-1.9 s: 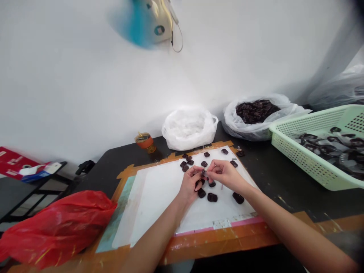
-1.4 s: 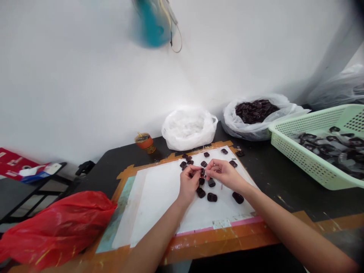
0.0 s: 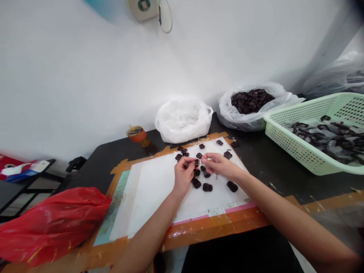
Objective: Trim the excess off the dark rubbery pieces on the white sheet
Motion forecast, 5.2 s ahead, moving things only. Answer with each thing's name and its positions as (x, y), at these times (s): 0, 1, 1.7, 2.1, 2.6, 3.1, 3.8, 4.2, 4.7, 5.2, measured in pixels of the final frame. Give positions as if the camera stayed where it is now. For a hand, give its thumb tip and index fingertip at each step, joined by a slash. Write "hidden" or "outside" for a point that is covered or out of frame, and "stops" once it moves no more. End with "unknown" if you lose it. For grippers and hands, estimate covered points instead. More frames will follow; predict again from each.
right hand: (202, 160)/(205, 166) (205, 157)/(200, 154) (202, 158)/(202, 161) (200, 163)/(205, 172) (202, 167)/(208, 173) (202, 161)/(204, 164) (202, 162)/(204, 167) (201, 165)/(203, 168) (202, 164)/(202, 167) (201, 165)/(200, 162)

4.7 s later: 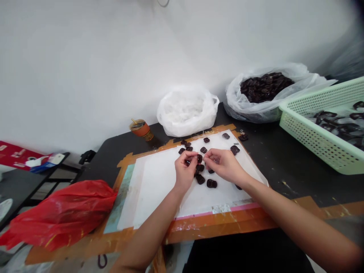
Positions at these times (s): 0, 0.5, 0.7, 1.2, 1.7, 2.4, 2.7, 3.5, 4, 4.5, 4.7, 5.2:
left hand: (199, 157)/(197, 156) (200, 157)/(199, 157) (201, 158)/(199, 157) (194, 158)/(195, 157) (198, 159)/(202, 156) (202, 161)/(200, 160) (205, 164)/(200, 163) (204, 160)/(202, 160) stops
right hand: (205, 160)/(206, 163) (204, 162)/(204, 158) (204, 160)/(207, 160) (204, 159)/(204, 159) (205, 156)/(207, 156) (207, 156)/(208, 157) (208, 157)/(210, 157) (209, 155)/(212, 154) (211, 153)/(212, 154) (212, 150)/(211, 155) (211, 152)/(212, 152) (212, 155)/(213, 156)

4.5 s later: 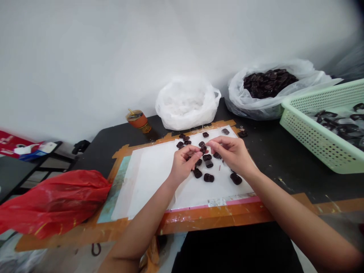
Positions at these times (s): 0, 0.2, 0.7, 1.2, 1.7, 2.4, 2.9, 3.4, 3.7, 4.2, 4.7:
left hand: (202, 153)/(200, 154) (202, 153)/(200, 154) (202, 152)/(199, 152) (202, 152)/(201, 152) (202, 152)/(200, 153) (202, 154)/(202, 153) (201, 154)/(202, 154) (202, 155)/(201, 152) (204, 158)/(203, 150) (203, 159)/(204, 152) (205, 160)/(205, 154)
right hand: (211, 143)/(210, 148) (211, 145)/(211, 145) (211, 148)/(211, 150) (212, 151)/(212, 151) (211, 151)/(211, 150) (212, 153)/(212, 153) (212, 152)/(211, 153) stops

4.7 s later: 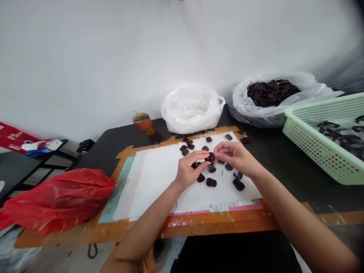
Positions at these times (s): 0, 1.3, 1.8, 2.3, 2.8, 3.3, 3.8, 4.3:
small dark rubbery piece: (211, 157) (203, 155) (205, 153) (202, 154) stops
left hand: (209, 164)/(210, 157) (201, 157)/(202, 155) (203, 156)/(203, 152) (200, 157)/(202, 156) stops
right hand: (214, 155)/(214, 156) (205, 155)/(205, 157) (208, 153)/(206, 151) (206, 155)/(203, 150) (205, 158)/(201, 148) (206, 161)/(201, 148) (205, 159)/(202, 151) (205, 160)/(199, 150)

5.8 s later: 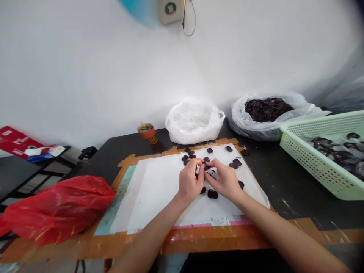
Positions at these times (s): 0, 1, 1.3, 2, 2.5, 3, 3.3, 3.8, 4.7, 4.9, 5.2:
left hand: (202, 167)/(204, 168) (198, 162)/(197, 163) (208, 167)/(206, 160) (207, 168)/(206, 160) (208, 169)/(209, 160) (210, 170)/(209, 163) (209, 169)/(209, 162) (208, 169)/(210, 161) (208, 167)/(207, 163) stops
right hand: (206, 172)/(207, 168) (208, 172)/(208, 169) (211, 165)/(212, 164) (214, 162)/(209, 161) (213, 163)/(213, 169) (211, 166)/(216, 171) (213, 165)/(215, 169) (211, 163)/(212, 167) (213, 162)/(213, 167) (213, 161)/(217, 168) (213, 160)/(216, 167)

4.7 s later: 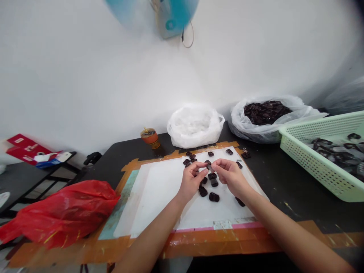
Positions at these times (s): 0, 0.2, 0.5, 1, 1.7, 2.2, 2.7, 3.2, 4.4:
right hand: (213, 165)/(214, 170) (213, 164)/(218, 171) (213, 163)/(217, 169) (213, 163)/(217, 171) (213, 163)/(215, 169) (214, 164)/(212, 165) (215, 168)/(219, 171) (212, 164)/(213, 169) (210, 173)/(208, 167)

